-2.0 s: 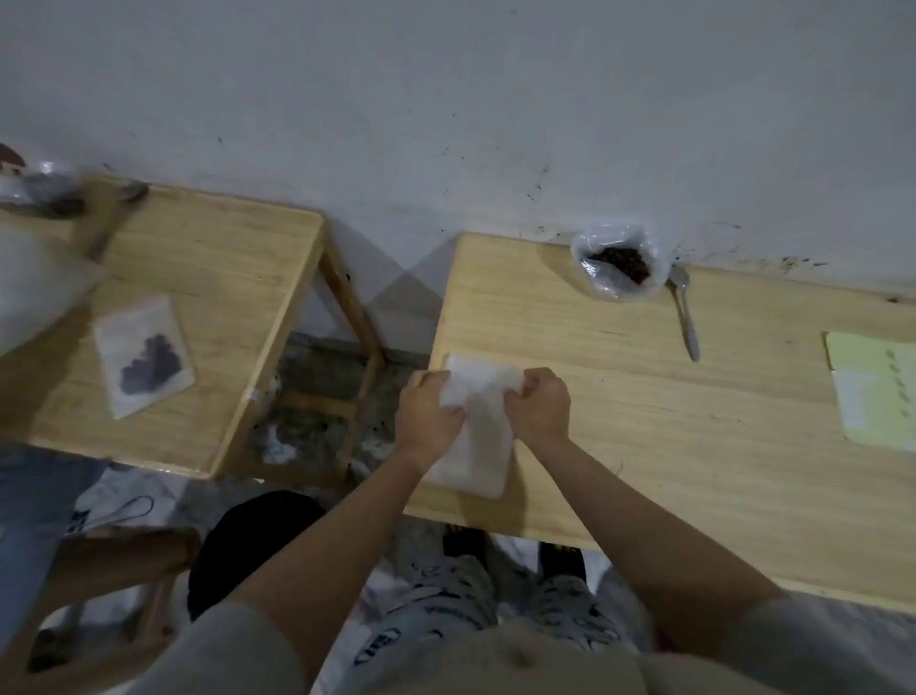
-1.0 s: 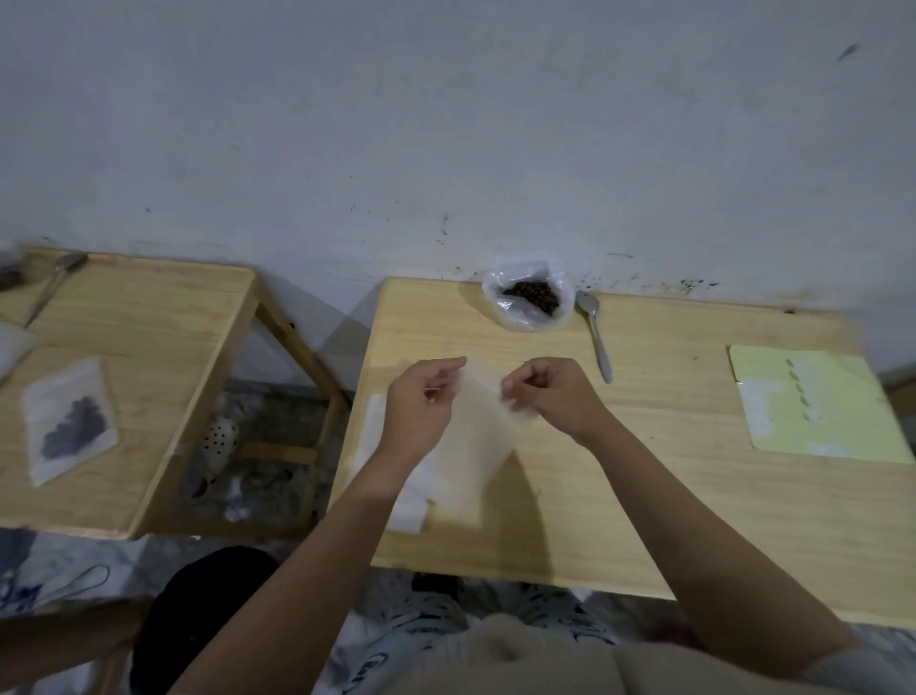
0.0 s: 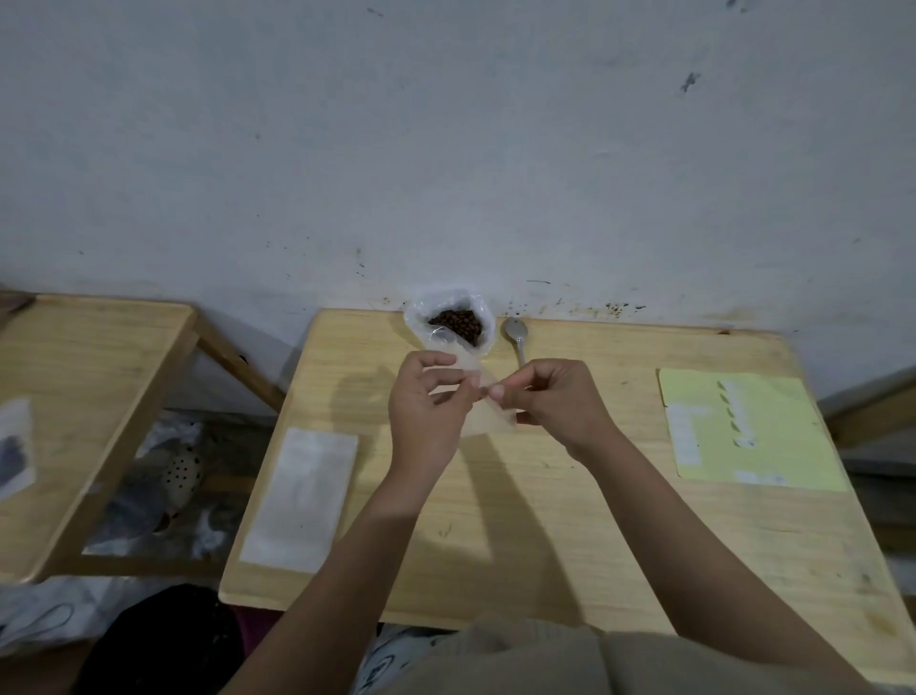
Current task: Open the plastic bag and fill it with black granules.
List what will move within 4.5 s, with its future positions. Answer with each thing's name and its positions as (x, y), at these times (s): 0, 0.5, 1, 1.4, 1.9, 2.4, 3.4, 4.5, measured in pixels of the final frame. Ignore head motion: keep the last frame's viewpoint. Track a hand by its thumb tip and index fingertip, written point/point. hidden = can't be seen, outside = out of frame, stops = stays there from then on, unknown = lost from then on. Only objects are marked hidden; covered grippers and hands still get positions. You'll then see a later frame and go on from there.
translucent zip bag: (478, 400) (470, 437) (463, 464) (473, 435) (468, 391) (476, 392) (472, 405) (410, 379)
left hand: (475, 381)/(456, 365) (469, 379)/(464, 373) (465, 405)/(469, 394) (466, 393)/(473, 384) (510, 434)/(432, 342) (495, 432)/(432, 353) (504, 424)/(441, 353) (428, 394)/(396, 347)
right hand: (489, 391)/(499, 395) (486, 396)/(482, 389) (494, 389)/(478, 385) (503, 381)/(478, 383) (485, 385)/(498, 365) (521, 362)/(498, 368) (481, 406)/(499, 377) (533, 375)/(531, 383)

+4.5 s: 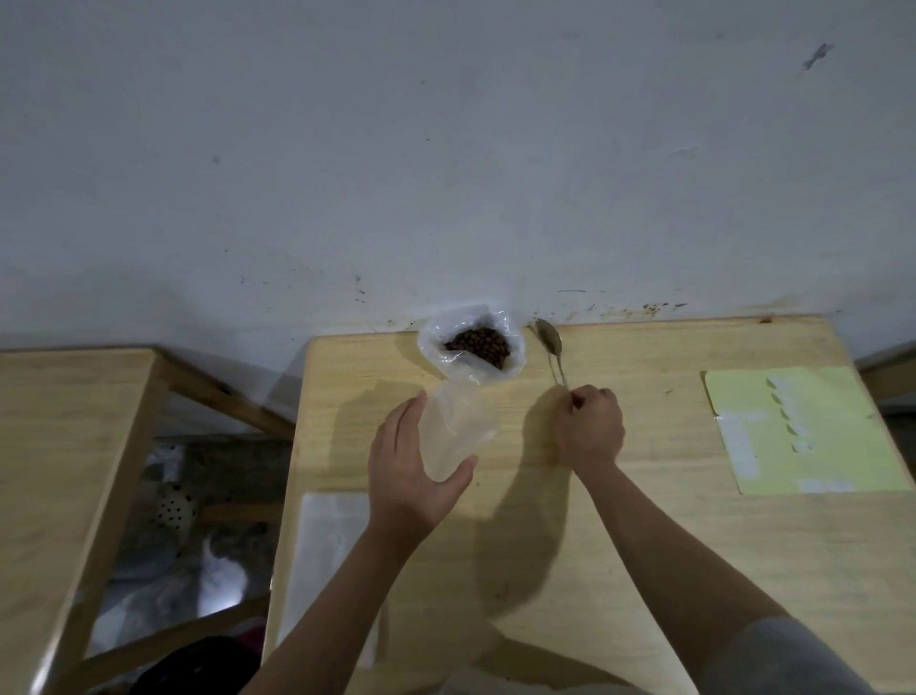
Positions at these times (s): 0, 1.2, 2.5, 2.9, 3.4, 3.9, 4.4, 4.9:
translucent zip bag: (447, 436) (426, 415) (433, 395) (428, 397) (427, 403) (437, 399) (440, 390) (426, 395)
metal spoon: (560, 367) (522, 356) (524, 327) (517, 336) (522, 349) (537, 348) (518, 330) (519, 334)
left hand: (472, 453)/(422, 396) (459, 432)/(396, 380) (466, 412)/(409, 351) (458, 414)/(399, 354) (459, 417)/(402, 358) (467, 421)/(416, 356) (470, 405)/(418, 342) (457, 409)/(396, 352)
right hand: (572, 397)/(569, 404) (547, 359)/(538, 356) (557, 328)/(550, 325) (538, 341)/(533, 337) (549, 354)/(544, 355) (572, 350)/(563, 351) (547, 329)/(540, 324) (539, 337)/(536, 333)

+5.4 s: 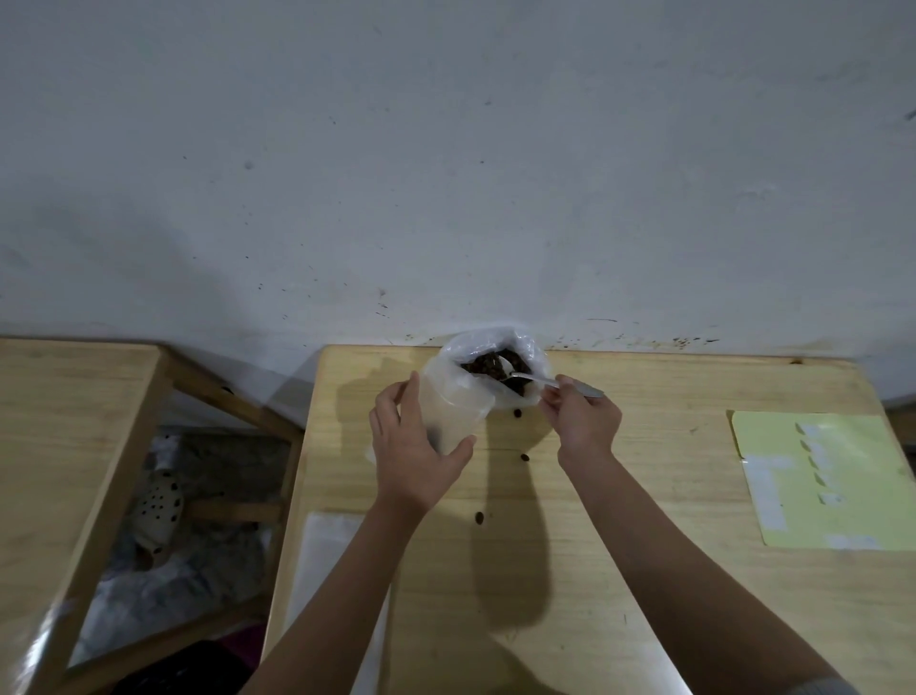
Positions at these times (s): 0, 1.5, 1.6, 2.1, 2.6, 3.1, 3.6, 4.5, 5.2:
translucent zip bag: (442, 423) (455, 423) (453, 423) (445, 419) (473, 456) (564, 537) (612, 578) (633, 632) (634, 624)
metal spoon: (540, 380) (583, 372) (568, 376) (531, 382) (530, 389) stops
left hand: (472, 436)/(412, 370) (485, 434)/(427, 369) (485, 434)/(427, 369) (475, 435)/(415, 368) (521, 466)/(437, 372) (522, 478)/(506, 463) (561, 489)/(564, 478) (589, 528)/(603, 533) (597, 527)/(603, 522)
right hand: (561, 383)/(557, 384) (612, 371)/(607, 368) (589, 377)/(582, 374) (549, 385)/(560, 384) (513, 425)/(514, 428) (607, 449)/(604, 461) (641, 479)/(634, 495) (637, 516)/(642, 524) (631, 518)/(640, 514)

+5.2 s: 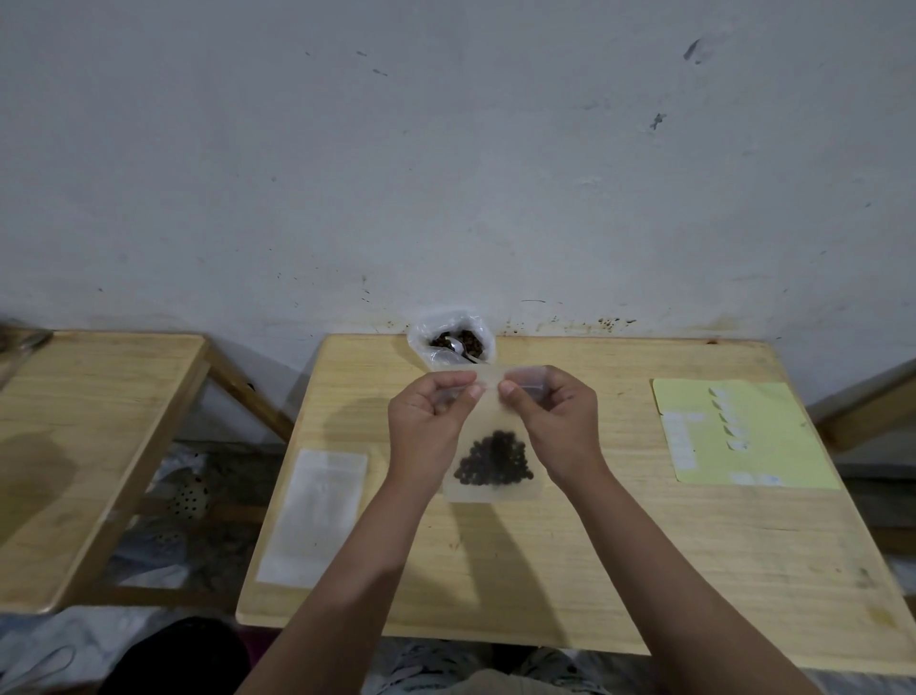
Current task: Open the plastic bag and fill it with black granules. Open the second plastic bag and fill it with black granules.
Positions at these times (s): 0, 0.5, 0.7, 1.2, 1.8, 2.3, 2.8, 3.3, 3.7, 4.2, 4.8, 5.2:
translucent zip bag: (491, 436) (519, 442) (526, 437) (551, 484) (561, 490) (550, 490) stops
translucent zip bag: (313, 516) (313, 516) (313, 516) (313, 516) (313, 516) (313, 516) (340, 522) (333, 518) (348, 479) (422, 397) (438, 389) (438, 388)
left hand: (479, 389)/(475, 376) (487, 404)/(498, 383) (499, 409)/(510, 392) (535, 486)/(529, 436) (541, 490)/(537, 450) (377, 476)/(367, 456) (328, 500)/(314, 465) (312, 487)/(305, 460) (321, 433)/(320, 412) (403, 370)/(392, 368) (419, 372)/(413, 361) (415, 379)/(416, 359)
right hand: (503, 385)/(505, 377) (548, 391)/(547, 376) (556, 422)/(581, 392) (573, 463)/(570, 448) (572, 478)/(586, 453) (431, 468)/(430, 454) (353, 474)/(361, 471) (346, 467)/(344, 463) (374, 430)/(368, 434) (411, 389)/(420, 395) (434, 382)/(445, 390) (448, 379)/(436, 372)

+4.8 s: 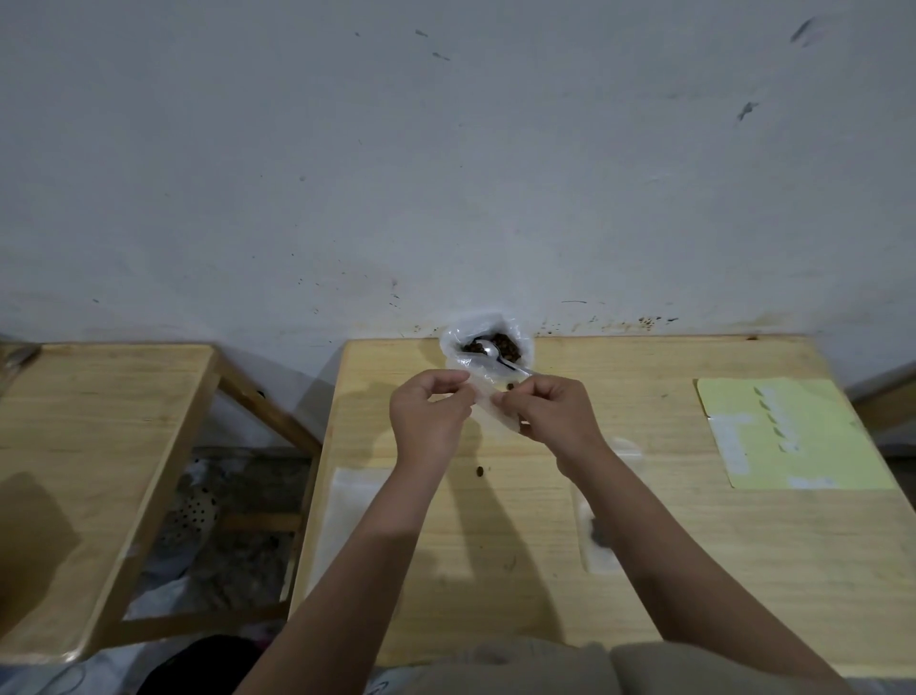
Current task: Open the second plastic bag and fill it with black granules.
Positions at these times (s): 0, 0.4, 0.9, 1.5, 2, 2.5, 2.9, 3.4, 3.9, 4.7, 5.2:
translucent zip bag: (488, 404) (486, 402) (496, 388) (492, 363) (484, 367) (486, 382) (482, 411) (459, 415) (464, 414) (458, 410) (456, 412)
metal spoon: (511, 365) (511, 365) (511, 365) (511, 365) (511, 365) (511, 365) (511, 365) (517, 373) (515, 352) (542, 363) (532, 340)
left hand: (475, 391)/(469, 378) (470, 397)/(470, 375) (488, 393)/(490, 367) (534, 389)/(447, 306) (509, 396)/(435, 332) (506, 407)/(452, 338) (513, 423)/(461, 364) (481, 404)/(443, 364) (497, 401)/(455, 355) (491, 402)/(446, 354) (488, 402)/(443, 357)
right hand: (494, 401)/(507, 410) (506, 396)/(491, 388) (523, 375)/(502, 372) (526, 353)/(499, 347) (508, 357)/(515, 341) (503, 374)/(516, 351) (481, 405)/(493, 386) (540, 376)/(555, 383) (542, 345)/(528, 348) (582, 345)/(564, 351) (551, 338)/(541, 335)

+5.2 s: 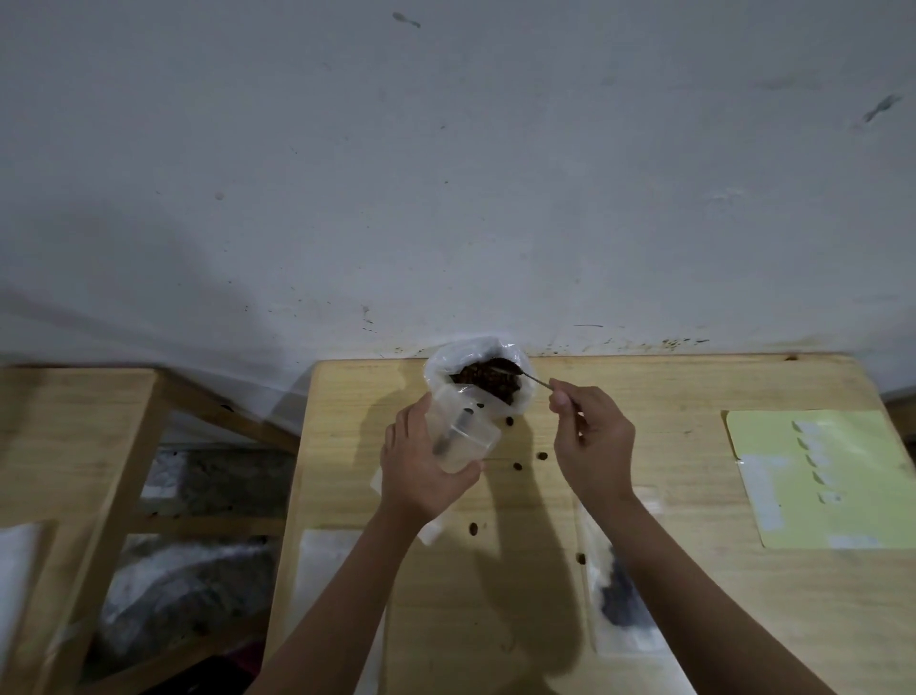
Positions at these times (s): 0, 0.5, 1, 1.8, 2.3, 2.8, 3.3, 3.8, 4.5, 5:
translucent zip bag: (447, 451) (450, 450) (446, 450) (446, 448) (453, 444) (451, 450) (452, 451) (437, 451) (463, 492) (460, 555)
metal spoon: (538, 381) (534, 391) (546, 394) (540, 387) (519, 393) (544, 391) (539, 407) (532, 393) (519, 405) (519, 405)
left hand: (483, 461)/(429, 395) (489, 458)/(442, 393) (481, 454)/(430, 391) (482, 454)/(423, 393) (487, 453)/(436, 387) (484, 455)/(430, 394) (488, 457)/(426, 393) (479, 453)/(391, 389) (518, 501)/(412, 409) (418, 500)/(415, 509)
right hand: (563, 391)/(549, 381) (577, 394)/(559, 400) (597, 394)/(576, 401) (572, 388)/(560, 384) (555, 398)/(538, 404) (594, 394)/(575, 399) (584, 402)/(566, 402) (564, 391)/(547, 397) (502, 460)/(506, 462) (518, 509)/(521, 521)

